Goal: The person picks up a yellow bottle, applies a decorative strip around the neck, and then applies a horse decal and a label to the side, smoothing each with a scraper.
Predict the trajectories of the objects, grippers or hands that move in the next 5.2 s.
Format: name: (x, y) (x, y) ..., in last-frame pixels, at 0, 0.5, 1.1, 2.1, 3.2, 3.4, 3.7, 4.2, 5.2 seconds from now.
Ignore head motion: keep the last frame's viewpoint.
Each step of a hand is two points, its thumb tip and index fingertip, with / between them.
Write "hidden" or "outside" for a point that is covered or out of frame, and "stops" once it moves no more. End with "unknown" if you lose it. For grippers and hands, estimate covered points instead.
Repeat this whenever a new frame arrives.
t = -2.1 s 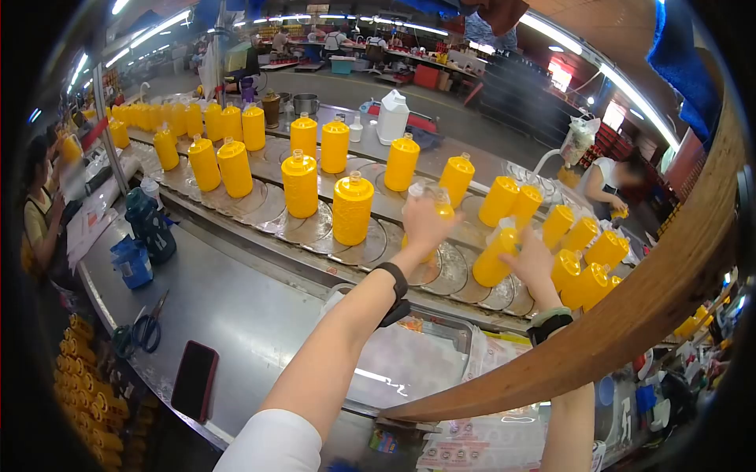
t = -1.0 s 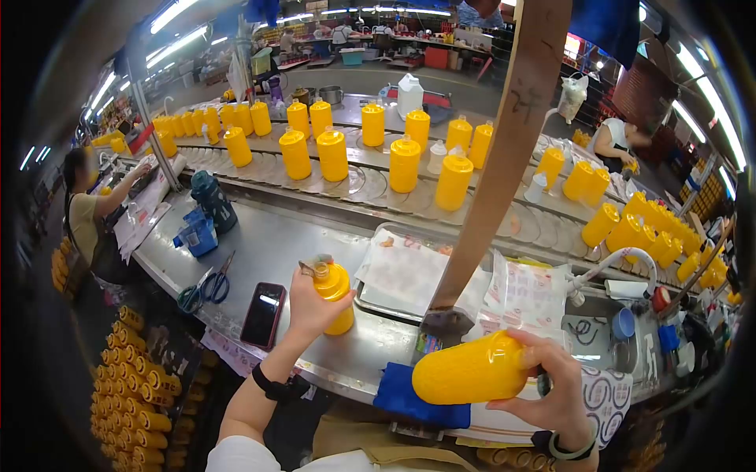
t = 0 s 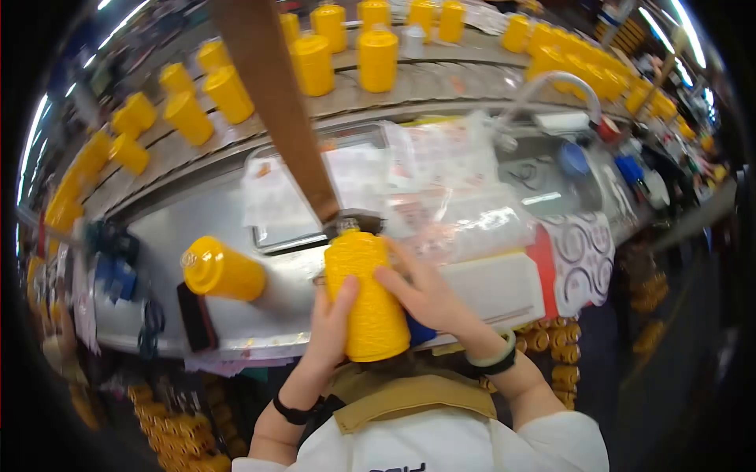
yellow embossed bottle: (366, 295) (366, 293) (366, 291) (363, 289) (362, 282) (355, 278) stops
curved purple patterned decal strip: hidden hidden hidden (475, 208) (416, 193) (347, 220) (351, 239) (356, 235) (354, 242)
left hand: (355, 280)/(355, 267) (373, 291)/(342, 263) (368, 290)/(337, 262) (374, 290)/(347, 258) (381, 291)/(322, 236) (386, 289)/(319, 231) (378, 278)/(329, 233) (378, 279)/(328, 237) (376, 276)/(336, 238)
right hand: (378, 274)/(384, 241) (528, 228)/(530, 228) (572, 274)/(581, 269) (497, 203)/(491, 202) (426, 194)/(420, 185) (372, 215)/(361, 207) (373, 232)/(361, 226) (404, 202)/(389, 191) (375, 256)/(367, 238)

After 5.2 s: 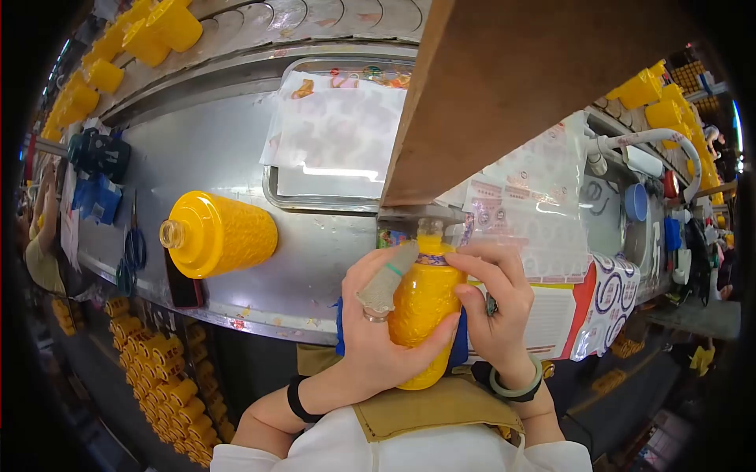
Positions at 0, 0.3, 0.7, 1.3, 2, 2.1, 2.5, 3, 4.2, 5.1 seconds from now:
left hand: (448, 315)/(414, 256) (427, 318)/(392, 252) (445, 323)/(415, 261) (450, 326)/(424, 264) (445, 324)/(421, 263) (444, 323)/(422, 262) (443, 331)/(405, 252) (425, 323)/(402, 259) (425, 322)/(395, 257) (434, 323)/(397, 239)
right hand: (453, 284)/(452, 260) (470, 275)/(468, 256) (456, 285)/(456, 260) (460, 284)/(456, 262) (456, 284)/(455, 260) (459, 283)/(457, 261) (464, 277)/(463, 257) (467, 279)/(467, 261) (456, 290)/(453, 257) (467, 288)/(464, 256)

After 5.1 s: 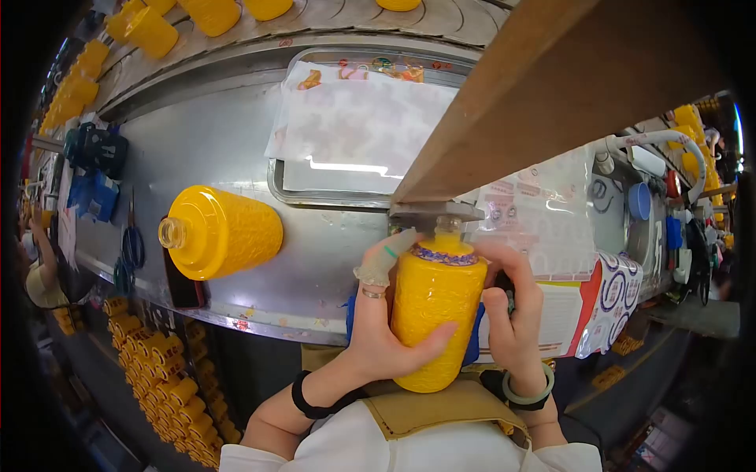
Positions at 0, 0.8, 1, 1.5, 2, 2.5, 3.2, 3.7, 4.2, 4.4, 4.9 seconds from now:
curved purple patterned decal strip: (444, 257) (443, 258) (446, 258) (445, 257) (443, 258) (445, 259) (444, 258) (444, 259) (444, 258) (443, 258) (465, 259)
left hand: (453, 324)/(416, 238) (454, 329)/(407, 250) (452, 329)/(408, 250) (445, 321)/(409, 242) (435, 326)/(401, 240) (436, 328)/(401, 239) (435, 323)/(411, 254) (438, 325)/(417, 258) (436, 324)/(415, 259) (437, 325)/(419, 259) (415, 322)/(426, 249)
right hand: (486, 288)/(482, 255) (485, 286)/(481, 258) (490, 282)/(482, 258) (477, 286)/(482, 256) (477, 289)/(481, 252) (474, 287)/(484, 248) (464, 294)/(473, 257) (464, 293)/(471, 257) (465, 292)/(472, 256) (466, 293)/(469, 258) (490, 293)/(500, 248)

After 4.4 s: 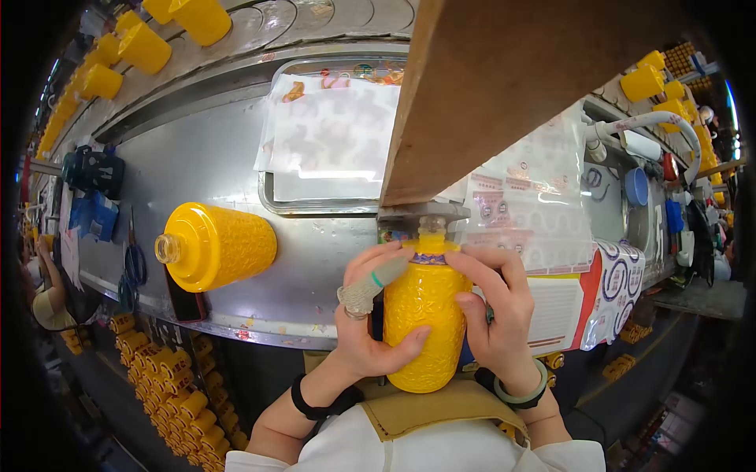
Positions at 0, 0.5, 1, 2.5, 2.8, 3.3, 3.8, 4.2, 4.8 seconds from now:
curved purple patterned decal strip: (429, 258) (449, 258) (450, 253) (436, 256) (438, 257) (435, 255) (431, 257) (419, 255) (442, 258)
left hand: (427, 325)/(403, 261) (397, 323)/(412, 251) (372, 288)/(398, 234) (436, 332)/(408, 257) (435, 325)/(412, 258) (435, 335)/(397, 251) (441, 331)/(401, 256) (460, 317)/(449, 254) (446, 316)/(428, 257)
right hand: (455, 292)/(454, 257) (480, 291)/(486, 244) (436, 359)/(459, 298) (461, 291)/(465, 253) (461, 293)/(466, 258) (469, 289)/(471, 252) (464, 290)/(467, 258) (479, 286)/(477, 247) (467, 290)/(461, 255)

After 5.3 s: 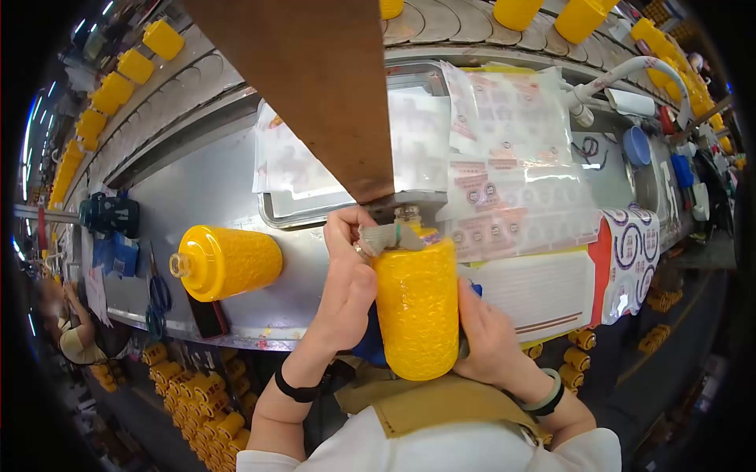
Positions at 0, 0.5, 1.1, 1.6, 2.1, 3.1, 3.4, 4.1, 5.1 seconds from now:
left hand: (365, 269)/(398, 238) (337, 252)/(370, 223) (348, 249)/(381, 225) (352, 252)/(379, 223) (357, 254)/(376, 224) (343, 251)/(372, 222) (323, 242)/(364, 221) (333, 249)/(380, 225) (341, 249)/(374, 229)
right hand: (433, 355)/(458, 281) (447, 349)/(445, 293) (450, 345)/(451, 288) (458, 356)/(450, 305) (455, 353)/(451, 299) (457, 344)/(454, 294) (446, 356)/(450, 304) (452, 347)/(454, 291) (458, 344)/(464, 290)

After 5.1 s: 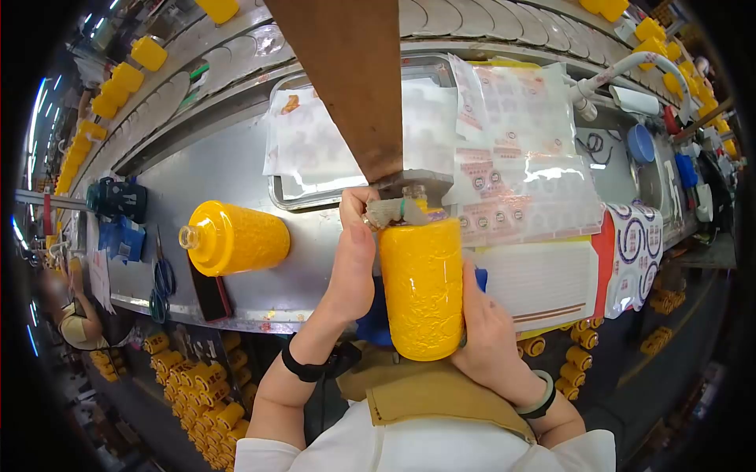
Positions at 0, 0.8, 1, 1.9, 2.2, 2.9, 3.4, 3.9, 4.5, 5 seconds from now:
curved purple patterned decal strip: (435, 215) (435, 212) (436, 212) (416, 213) (420, 207) (417, 207) (416, 217) stops
thin gold-brown decal strip: (550, 313) (550, 313) (550, 313) (550, 313) (506, 324) (522, 302) (493, 320) (482, 331) (431, 365) (433, 355)
left hand: (350, 219)/(382, 206) (360, 217)/(386, 202) (362, 222)/(382, 205) (434, 367)/(380, 274) (429, 339)/(388, 281) (427, 336)/(383, 281) (435, 338)/(396, 300) (430, 344)/(390, 297) (427, 356)/(387, 303) (416, 354)/(383, 296)
right hand: (462, 326)/(469, 269) (460, 338)/(467, 268) (455, 334)/(472, 264) (552, 306)/(551, 301) (512, 314)/(524, 312) (538, 315)/(538, 314) (506, 335)/(510, 332) (494, 348)/(495, 343) (450, 376)/(457, 374) (456, 360)/(463, 359)

